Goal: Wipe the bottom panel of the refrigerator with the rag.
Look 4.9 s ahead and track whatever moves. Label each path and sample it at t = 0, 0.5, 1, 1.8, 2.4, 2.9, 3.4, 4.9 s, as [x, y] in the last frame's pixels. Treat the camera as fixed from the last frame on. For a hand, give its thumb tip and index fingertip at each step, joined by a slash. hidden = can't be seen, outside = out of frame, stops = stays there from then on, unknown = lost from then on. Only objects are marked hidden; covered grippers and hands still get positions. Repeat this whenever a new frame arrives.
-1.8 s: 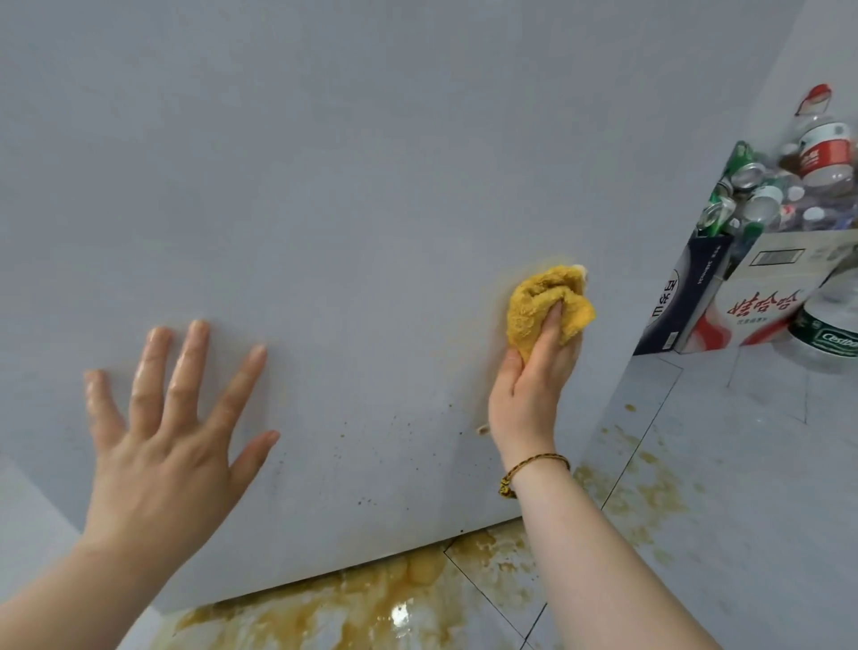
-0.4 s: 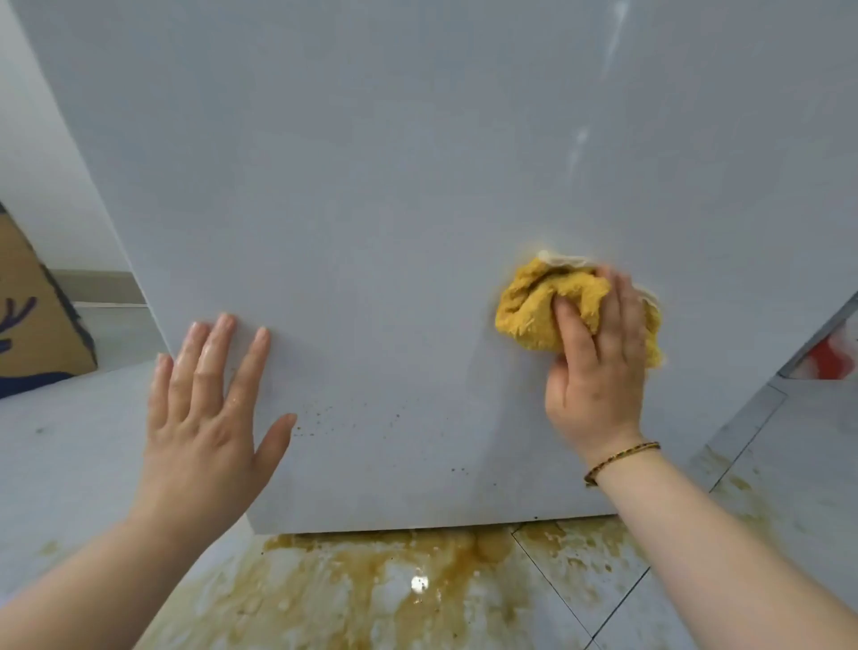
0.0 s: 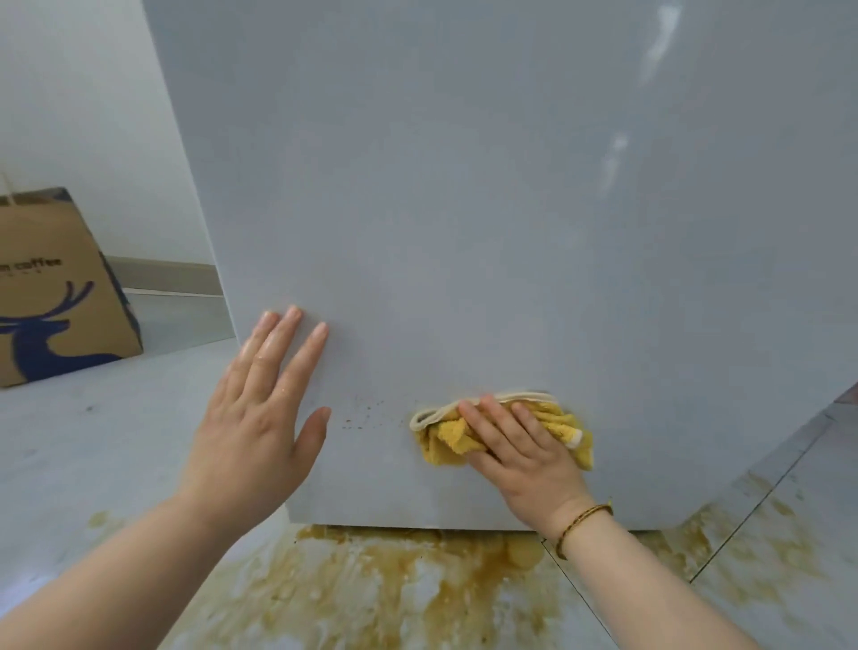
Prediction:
yellow cleaning rag: [501, 429] [401, 347] [319, 321] [340, 464] [409, 436] [455, 509] [513, 476] [630, 514]
left hand: [336, 386]/[317, 319] [237, 379]/[241, 289] [210, 377]/[237, 305] [245, 434]/[251, 353] [260, 486]/[288, 396] [299, 485]/[328, 402] [387, 499]/[412, 424] [438, 516]/[481, 442]
right hand: [482, 436]/[455, 422] [398, 356]/[350, 318] [307, 326]/[268, 284] [300, 480]/[275, 453] [407, 442]/[378, 436] [437, 522]/[403, 509] [502, 489]/[478, 472] [647, 511]/[662, 496]

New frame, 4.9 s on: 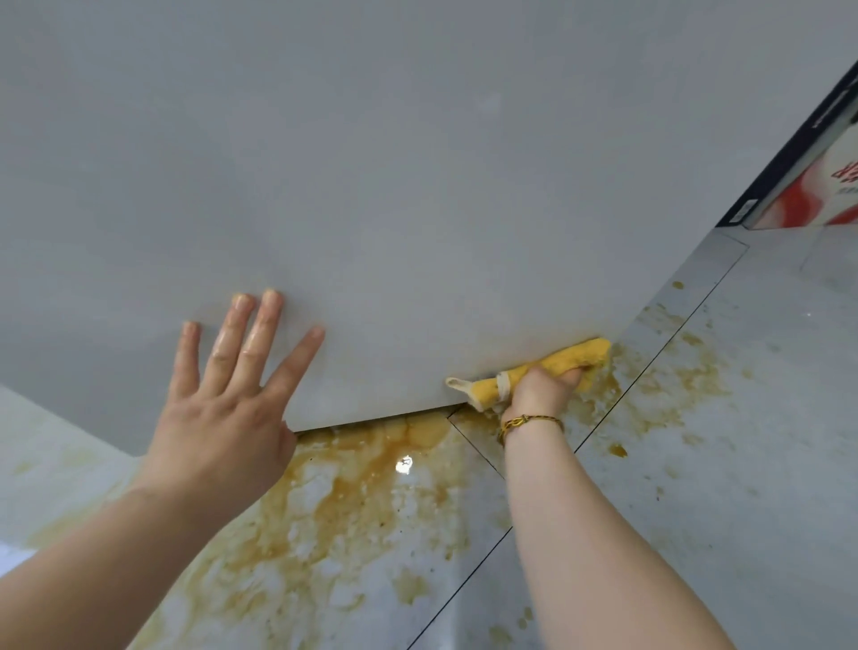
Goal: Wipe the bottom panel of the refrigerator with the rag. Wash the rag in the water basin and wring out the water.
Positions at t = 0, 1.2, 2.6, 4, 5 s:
yellow cleaning rag: [531, 373] [493, 403] outside hidden hidden
left hand: [276, 418]/[311, 318] [148, 477]/[171, 361] outside unknown
right hand: [546, 365]/[566, 347] [485, 385]/[506, 373] outside unknown

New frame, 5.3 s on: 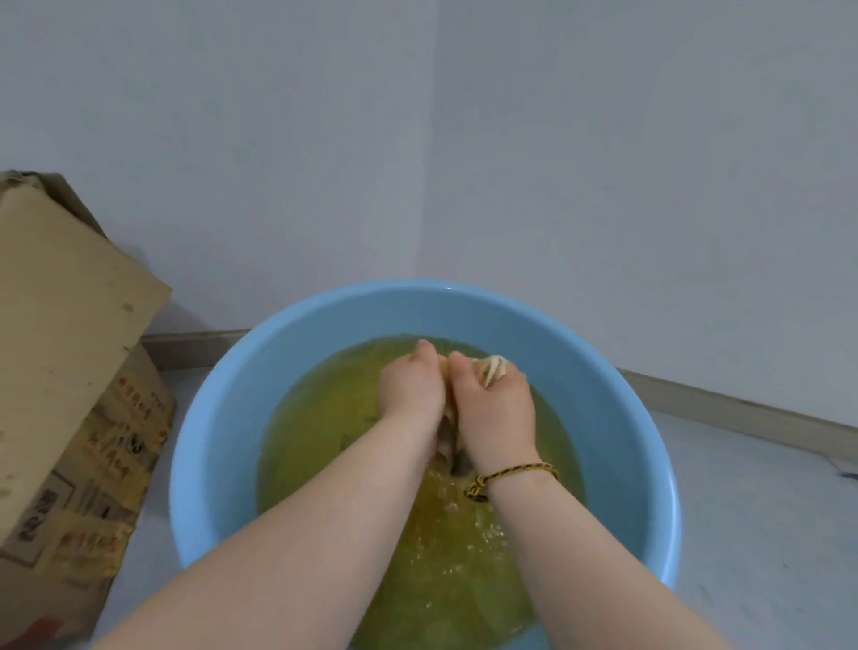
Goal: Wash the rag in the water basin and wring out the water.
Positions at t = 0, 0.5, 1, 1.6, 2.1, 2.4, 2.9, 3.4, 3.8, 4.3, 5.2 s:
yellow cleaning rag: [450, 389] [442, 447] [448, 420] [479, 401] [473, 375] [484, 382] [471, 354] [446, 391] [453, 423] [469, 407] [456, 380]
left hand: [419, 347]/[436, 376] [431, 375]/[397, 378] [421, 356]/[403, 379] [457, 326]/[479, 353] [479, 315]/[478, 338] [488, 310]/[482, 361] [484, 308]/[483, 310] [464, 283]/[451, 350] [500, 423]/[513, 424] [466, 422]/[457, 420] [457, 393]/[453, 345]
right hand: [450, 348]/[461, 376] [456, 412]/[479, 405] [461, 375]/[468, 389] [481, 331]/[491, 360] [455, 416]/[485, 310] [448, 388]/[483, 319] [446, 368]/[471, 343] [405, 447]/[402, 416] [472, 390]/[466, 365] [487, 416]/[466, 378] [462, 385]/[457, 325]

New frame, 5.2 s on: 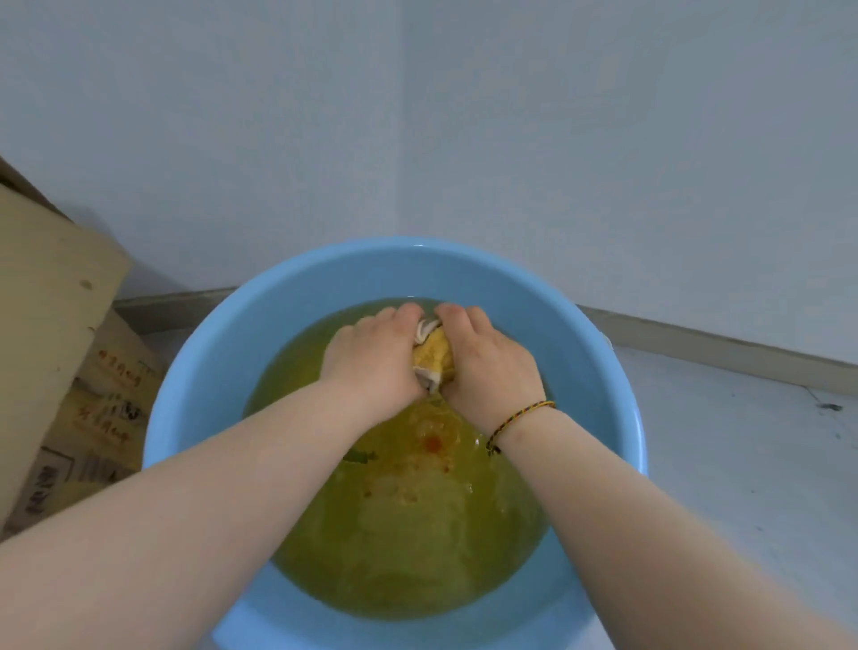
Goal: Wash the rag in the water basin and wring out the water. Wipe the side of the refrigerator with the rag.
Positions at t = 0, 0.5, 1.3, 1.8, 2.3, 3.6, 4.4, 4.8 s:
yellow cleaning rag: [432, 354] outside hidden hidden hidden hidden hidden hidden
right hand: [438, 358]/[432, 296] outside unknown

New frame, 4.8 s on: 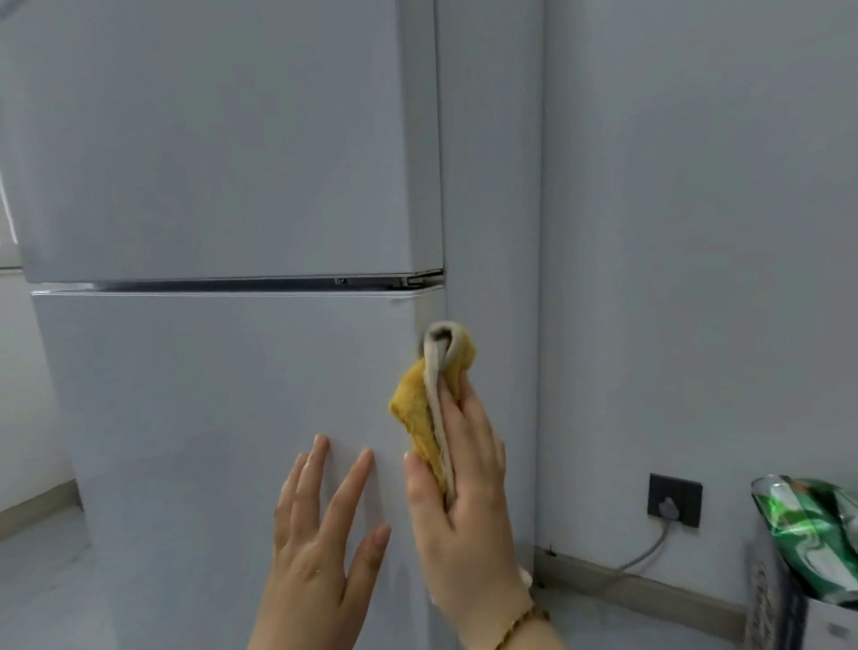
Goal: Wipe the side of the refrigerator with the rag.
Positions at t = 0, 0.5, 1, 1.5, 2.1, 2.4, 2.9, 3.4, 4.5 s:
yellow cleaning rag: [434, 399] [439, 450] [429, 458] [430, 626] outside outside outside outside [376, 631]
left hand: [387, 512]/[377, 434] outside/[379, 571] outside/[348, 604] outside/[357, 626] outside outside outside outside outside
right hand: [389, 454]/[428, 360] [413, 463]/[425, 397] [405, 505]/[401, 430] [434, 635]/[399, 593] outside outside outside outside [332, 635]/[313, 589]

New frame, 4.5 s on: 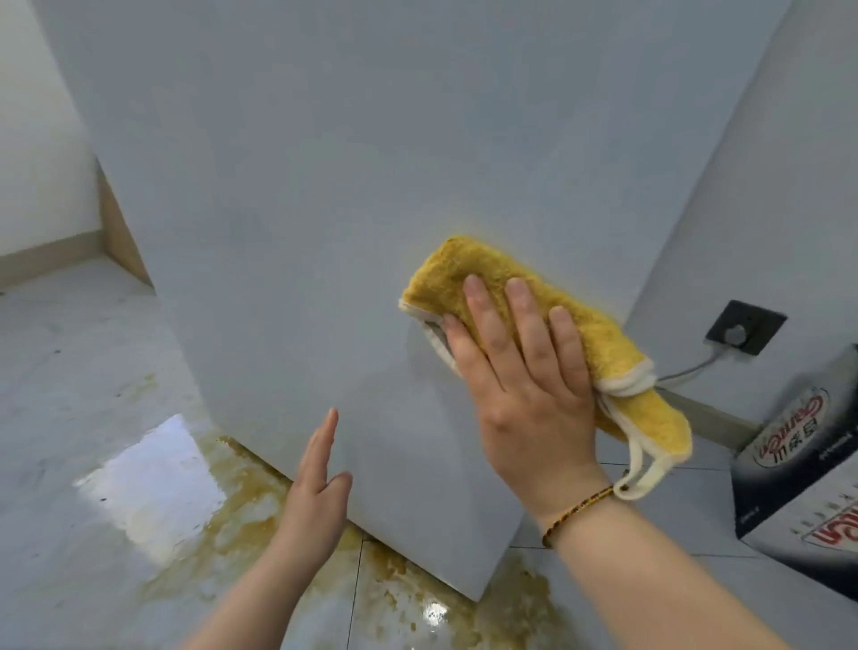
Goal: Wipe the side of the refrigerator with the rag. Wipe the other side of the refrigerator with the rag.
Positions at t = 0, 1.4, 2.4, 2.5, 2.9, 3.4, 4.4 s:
yellow cleaning rag: [547, 346] [160, 259] hidden hidden hidden hidden outside
left hand: [343, 466]/[343, 396] [113, 215]/[139, 231] unknown
right hand: [492, 342]/[456, 297] [160, 230]/[143, 218] unknown

